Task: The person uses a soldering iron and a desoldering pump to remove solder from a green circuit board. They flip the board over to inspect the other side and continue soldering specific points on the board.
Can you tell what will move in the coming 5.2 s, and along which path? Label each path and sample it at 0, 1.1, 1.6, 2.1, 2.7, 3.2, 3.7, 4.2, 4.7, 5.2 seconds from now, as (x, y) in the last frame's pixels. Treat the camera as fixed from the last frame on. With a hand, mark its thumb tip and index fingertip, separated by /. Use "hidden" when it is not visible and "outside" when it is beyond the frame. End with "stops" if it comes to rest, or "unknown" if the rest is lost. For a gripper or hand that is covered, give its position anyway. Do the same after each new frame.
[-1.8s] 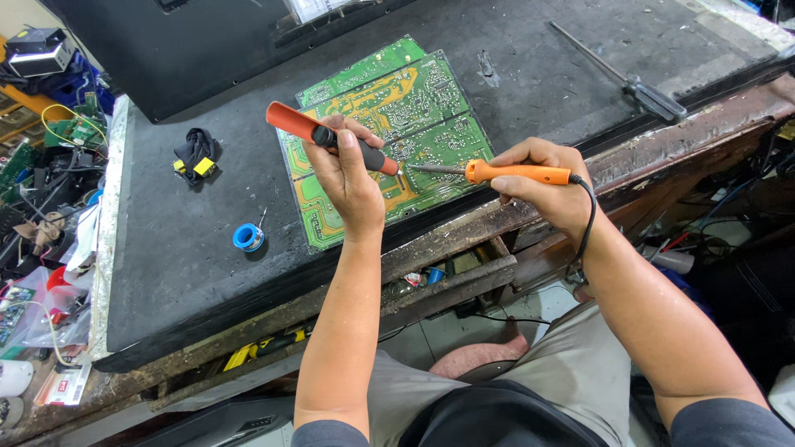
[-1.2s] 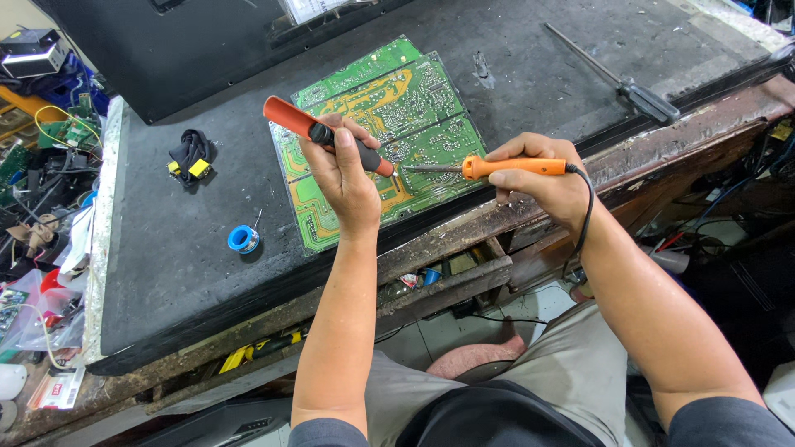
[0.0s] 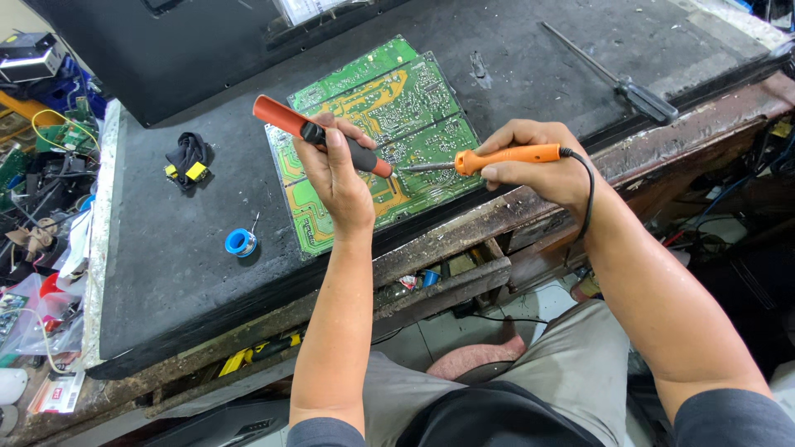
orange soldering iron: (484, 160) (486, 160) (505, 160) (490, 167) (486, 167) (483, 171) (481, 172) (484, 171) (497, 172) (489, 172)
red and black desoldering pump: (324, 138) (316, 134) (357, 126) (339, 228) (320, 144) (322, 135) (313, 139) (314, 140) (326, 161) (331, 223)
left hand: (328, 133)/(331, 119) (315, 125)/(315, 113) (383, 138)/(391, 134) (334, 220)/(360, 222) (332, 136)/(328, 124) (329, 127)/(327, 114) (313, 128)/(312, 118) (313, 132)/(314, 121) (351, 152)/(360, 152) (319, 212)/(342, 210)
right hand: (485, 174)/(479, 151) (488, 172)/(483, 149) (512, 168)/(511, 151) (498, 174)/(498, 154) (492, 173)/(491, 156) (486, 188)/(482, 162) (489, 186)/(485, 160) (490, 180)/(487, 160) (499, 180)/(500, 159) (493, 176)/(491, 159)

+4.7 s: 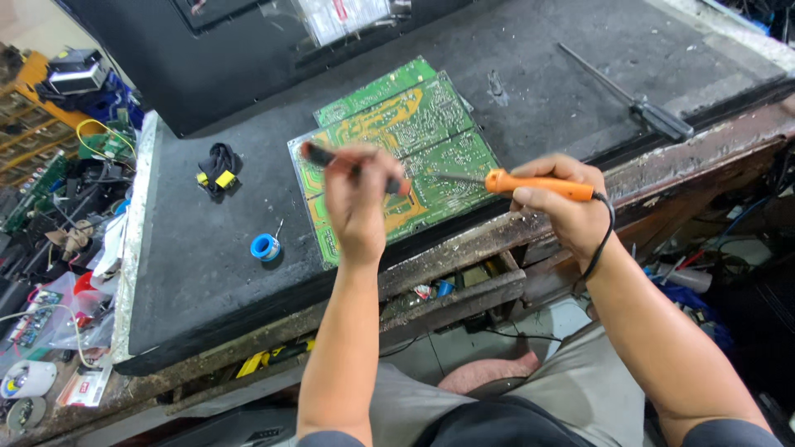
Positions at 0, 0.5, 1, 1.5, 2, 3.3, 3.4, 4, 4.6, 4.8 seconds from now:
orange soldering iron: (514, 184) (506, 183) (504, 185) (503, 185) (518, 180) (504, 189) (503, 192) (500, 194) (502, 194) (511, 184)
red and black desoldering pump: (354, 169) (354, 228) (340, 161) (341, 158) (380, 161) (359, 227) (333, 199) (337, 165) (347, 160) (379, 160)
left hand: (377, 161)/(386, 161) (344, 218)/(365, 216) (348, 157)/(348, 147) (339, 151)/(339, 142) (405, 167)/(406, 157) (369, 224)/(380, 217) (348, 193)/(350, 182) (337, 156)/(338, 146) (353, 155)/(357, 145) (400, 160)/(403, 154)
right hand: (516, 192)/(517, 171) (510, 188)/(508, 171) (510, 192)/(507, 174) (511, 192)/(507, 171) (524, 187)/(522, 170) (511, 199)/(508, 178) (509, 204)/(506, 180) (505, 208)/(502, 181) (510, 203)/(508, 181) (518, 188)/(515, 173)

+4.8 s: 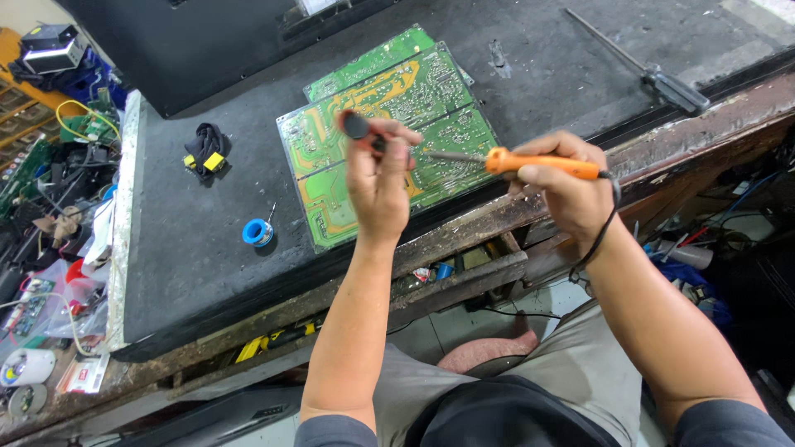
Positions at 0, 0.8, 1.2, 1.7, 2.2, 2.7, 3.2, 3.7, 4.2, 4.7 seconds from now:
orange soldering iron: (515, 163) (510, 172) (509, 172) (505, 174) (517, 172) (511, 179) (514, 176) stops
red and black desoldering pump: (375, 139) (344, 215) (321, 162) (332, 147) (364, 146) (353, 251) (329, 218) (333, 156) stops
left hand: (397, 139)/(400, 133) (333, 206)/(353, 194) (328, 155)/(329, 144) (334, 140)/(332, 131) (384, 140)/(386, 133) (343, 248)/(386, 261) (344, 212)/(340, 198) (344, 151)/(342, 137) (340, 148)/(341, 137) (337, 149)/(337, 136)
right hand: (522, 167)/(519, 151) (513, 178)/(512, 159) (513, 178)/(510, 159) (510, 183)/(506, 158) (521, 178)/(521, 162) (520, 183)/(522, 166) (519, 181)/(518, 166) (517, 185)/(516, 162) (520, 183)/(512, 159) (525, 180)/(516, 155)

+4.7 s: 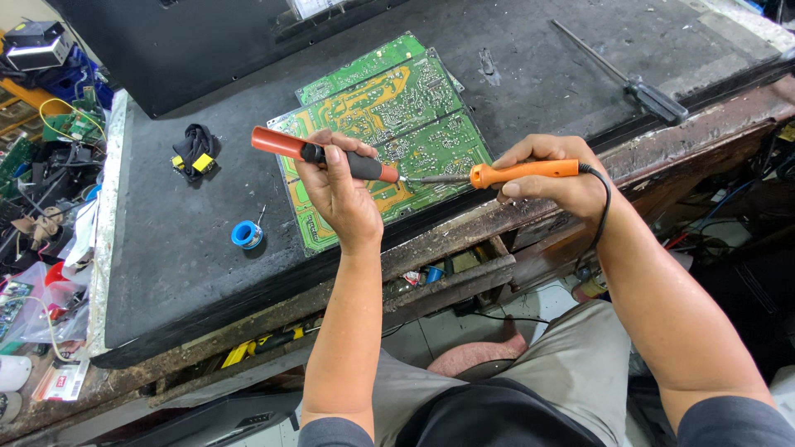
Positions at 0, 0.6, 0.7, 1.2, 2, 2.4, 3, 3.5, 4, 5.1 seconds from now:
orange soldering iron: (501, 174) (518, 166) (514, 175) (506, 180) (543, 86) stops
red and black desoldering pump: (327, 155) (361, 144) (358, 155) (341, 233) (223, 213) (226, 224) stops
large green and orange circuit board: (381, 143) (381, 143) (381, 143) (381, 143) (381, 143) (377, 143) (379, 115) (380, 109) (379, 111) (394, 84)
long black-handled screwdriver: (626, 82) (626, 82) (626, 82) (626, 82) (593, 47) (655, 85) (580, 219) (565, 204) (540, 189) (526, 128)
left hand: (329, 150)/(329, 137) (383, 146)/(385, 137) (378, 155)/(382, 145) (343, 226)/(362, 224) (232, 217)/(210, 196) (374, 227)/(360, 204) (363, 161)/(338, 170) (362, 148)/(338, 158) (365, 150)/(340, 160) (351, 124)/(328, 146)
right hand: (513, 184)/(505, 159) (525, 171)/(519, 153) (525, 183)/(523, 159) (509, 186)/(512, 170) (604, 82)/(584, 49) (652, 93)/(665, 72) (618, 255)/(585, 225) (596, 237)/(575, 202) (577, 222)/(547, 183) (556, 157)/(538, 135)

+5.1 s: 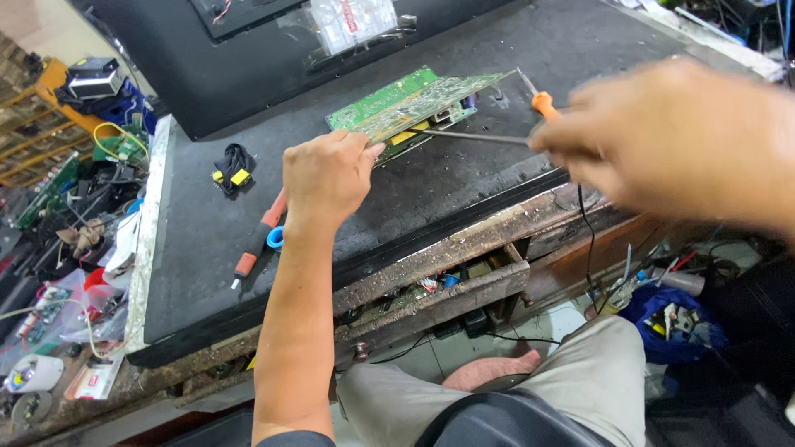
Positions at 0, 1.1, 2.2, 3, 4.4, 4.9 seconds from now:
large green and orange circuit board: (416, 109) (423, 127) (421, 125) (421, 115) (413, 111) (424, 98)
long black-handled screwdriver: (532, 142) (510, 174) (556, 174) (536, 177) (527, 147) (485, 217)
left hand: (377, 144)/(356, 163) (413, 169)/(390, 175) (409, 166)/(386, 170) (412, 153)/(389, 164) (399, 147)/(378, 154) (373, 144)/(360, 142)
right hand: (559, 166)/(542, 149) (553, 197)/(541, 196) (590, 202)/(569, 183) (568, 209)/(563, 202) (538, 160)/(543, 164) (495, 244)/(497, 232)

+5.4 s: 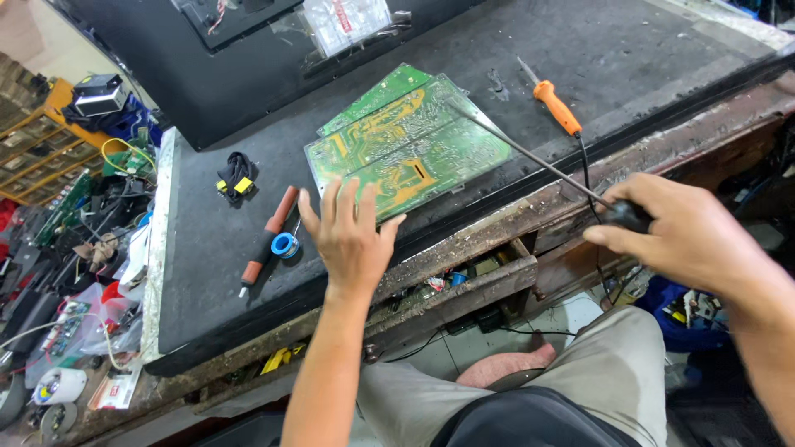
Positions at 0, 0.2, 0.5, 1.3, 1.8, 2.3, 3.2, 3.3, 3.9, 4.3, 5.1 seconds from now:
orange soldering iron: (551, 102) (551, 102) (551, 102) (551, 102) (551, 102) (551, 102) (548, 88) (534, 92) (548, 132) (558, 135) outside
large green and orange circuit board: (407, 150) (410, 148) (410, 148) (410, 148) (410, 148) (410, 148) (410, 148) (410, 148) (422, 167) (420, 170) (376, 81)
long black-handled screwdriver: (584, 190) (548, 185) (432, 207) hidden hidden (664, 95) (640, 67) stops
small yellow transformer: hidden hidden hidden (330, 264) (213, 211) (233, 208) (234, 197) stops
left hand: (400, 216)/(371, 187) (374, 238)/(341, 239) (406, 230)/(367, 226) (353, 272)/(303, 271) (174, 207)/(230, 227) (230, 211)/(229, 218) (232, 197)/(205, 187) (291, 203)/(267, 186) (332, 225)/(331, 200) (328, 215)/(332, 192) (282, 134)/(296, 140)
right hand: (598, 236)/(604, 203) (519, 189)/(532, 179) (457, 204)/(433, 176) (469, 209)/(452, 189) unknown

